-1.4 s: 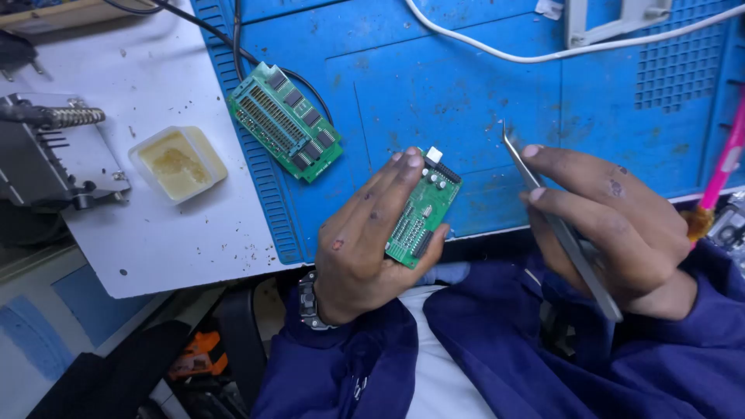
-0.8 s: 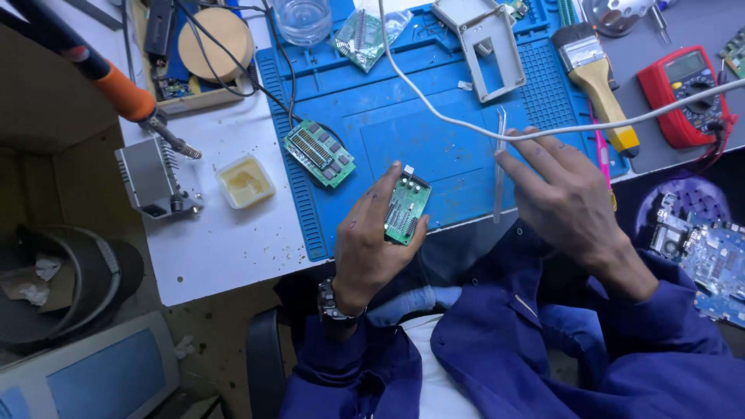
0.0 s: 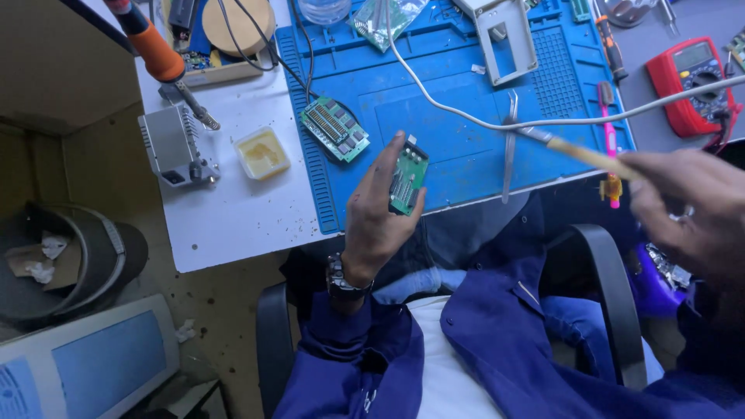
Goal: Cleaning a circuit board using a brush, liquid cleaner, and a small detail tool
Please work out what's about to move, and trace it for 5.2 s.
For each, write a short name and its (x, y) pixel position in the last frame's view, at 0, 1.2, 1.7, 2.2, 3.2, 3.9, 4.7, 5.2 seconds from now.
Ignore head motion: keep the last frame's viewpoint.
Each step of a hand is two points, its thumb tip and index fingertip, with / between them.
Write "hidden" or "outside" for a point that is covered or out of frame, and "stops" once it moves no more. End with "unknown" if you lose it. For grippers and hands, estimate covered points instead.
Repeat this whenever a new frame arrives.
paintbrush with yellow handle: (588, 155) (475, 162) (475, 157) (473, 155) (492, 168) (481, 173) (496, 172) (501, 192)
right hand: (639, 180)/(620, 155) (522, 177)/(494, 168) (537, 169)/(496, 163) (537, 177)/(493, 161) (559, 183)/(516, 175) (546, 197)/(499, 178) (543, 193)/(513, 179) (482, 202)/(473, 186)

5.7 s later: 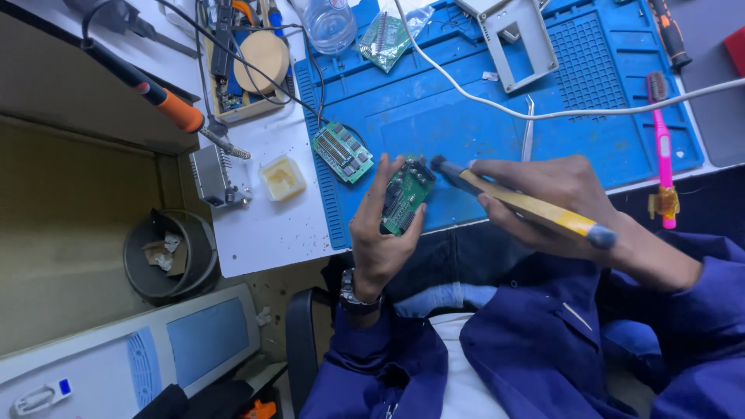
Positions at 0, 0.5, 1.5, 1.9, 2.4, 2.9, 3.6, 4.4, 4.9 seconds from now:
paintbrush with yellow handle: (512, 199) (502, 216) (467, 235) (485, 202) (498, 211) (498, 217) (497, 216) (497, 216) (501, 208)
right hand: (491, 195)/(474, 174) (484, 211)/(458, 194) (449, 227)/(436, 210) (469, 203)/(443, 184) (471, 211)/(451, 189) (469, 208)/(447, 184) (472, 210)/(449, 192) (467, 214)/(446, 192) (468, 205)/(446, 179)

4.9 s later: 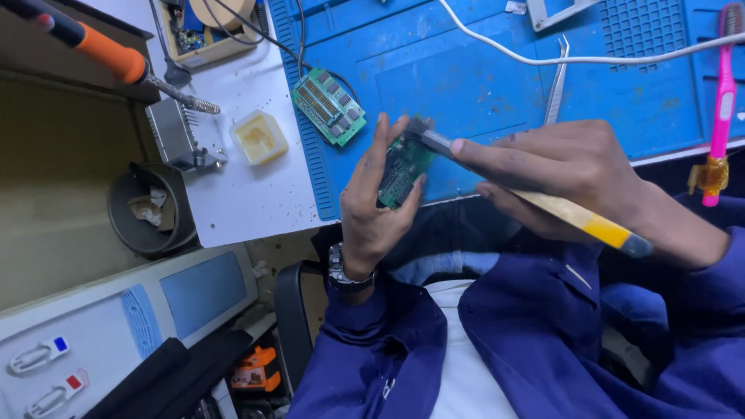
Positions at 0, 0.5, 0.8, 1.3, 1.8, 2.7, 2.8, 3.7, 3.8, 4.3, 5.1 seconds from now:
green circuit board with USB port: (403, 166) (403, 163) (405, 166) (402, 166) (406, 165) (387, 170) (400, 190) (410, 182) (406, 181) (408, 185) (406, 195)
paintbrush with yellow handle: (524, 191) (520, 200) (521, 205) (511, 201) (525, 202) (575, 176) (576, 180) (540, 191) (527, 186) (537, 183) (559, 198)
left hand: (424, 175)/(382, 117) (424, 171)/(382, 115) (425, 173)/(385, 120) (426, 176)/(382, 117) (425, 173)/(384, 120) (419, 186)/(372, 142) (429, 209)/(376, 158) (439, 202)/(390, 148) (435, 198)/(390, 152) (429, 191)/(411, 161) (426, 202)/(416, 167)
right hand: (482, 183)/(457, 152) (483, 183)/(456, 163) (484, 185)/(455, 161) (480, 186)/(451, 164) (486, 182)/(461, 156) (556, 183)/(534, 126) (565, 196)/(546, 135) (550, 212)/(508, 164) (523, 207)/(482, 165) (521, 202)/(487, 158) (514, 194)/(487, 172)

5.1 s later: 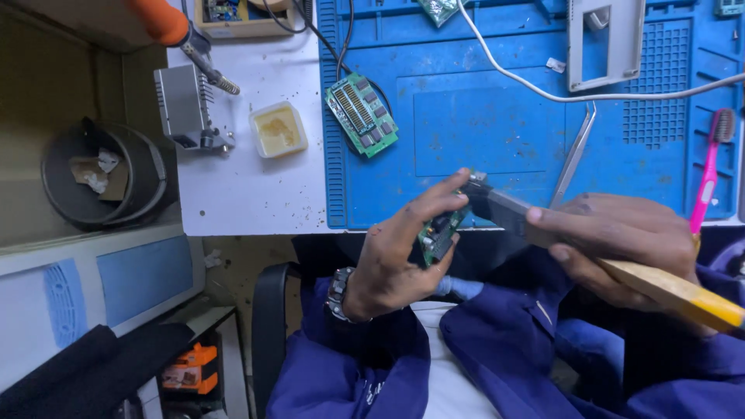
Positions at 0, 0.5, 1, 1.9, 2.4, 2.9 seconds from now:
green circuit board with USB port: (445, 223) (377, 197) (367, 202) (361, 201) (395, 201) (387, 200)
paintbrush with yellow handle: (600, 258) (486, 177) (468, 170) stops
clear plastic bottle with white cap: hidden outside outside (565, 115) (564, 343) (420, 190)
left hand: (458, 233)/(467, 200) (401, 213)/(363, 159) (398, 217)/(359, 175) (394, 218)/(350, 169) (421, 225)/(381, 160) (414, 227)/(378, 158)
right hand: (555, 246)/(531, 219) (485, 178)/(463, 163) (465, 30)/outside (601, 106)/(614, 78) (531, 283)/(544, 233) (479, 141)/(506, 129)

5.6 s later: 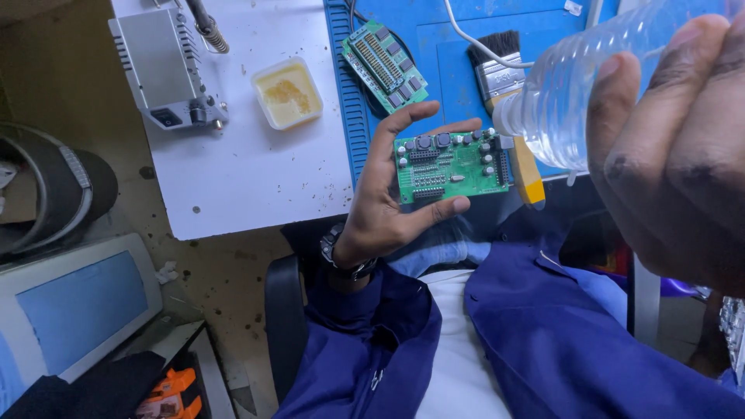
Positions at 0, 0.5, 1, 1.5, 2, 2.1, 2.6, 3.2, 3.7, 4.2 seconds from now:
green circuit board with USB port: (454, 166) (456, 164) (443, 153) (418, 141) (481, 137) (487, 131) (488, 122) (496, 131) (491, 151) (497, 158)
clear plastic bottle with white cap: hidden hidden (666, 100) (644, 157) (625, 210) (632, 211) (642, 199) (648, 177) (661, 196) (625, 213)
left hand: (468, 208)/(437, 114) (471, 206)/(440, 104) (466, 191)/(427, 98) (450, 162)/(404, 112) (499, 179)/(452, 103) (498, 174)/(460, 101) (479, 172)/(435, 87) (504, 198)/(448, 87) (495, 218)/(449, 110) (518, 235)/(438, 72)

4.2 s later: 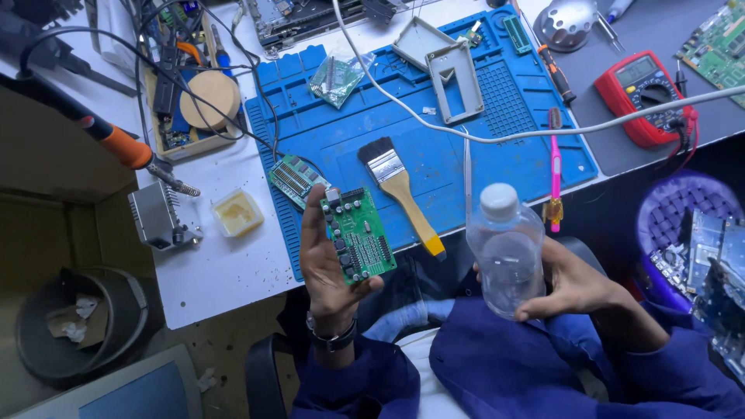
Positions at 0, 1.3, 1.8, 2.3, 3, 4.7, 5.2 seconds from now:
green circuit board with USB port: (357, 234) hidden hidden (381, 195) (391, 232) (372, 230) (372, 231)
clear plastic bottle with white cap: (508, 254) hidden (560, 152) (568, 155) (611, 208) (448, 179) (448, 177)
right hand: (512, 332)/(487, 257) (369, 228)/(318, 199) (608, 251)/(612, 162) (571, 169)/(605, 165) (625, 215)/(618, 158) (461, 171)/(467, 162) (456, 199)/(456, 193)

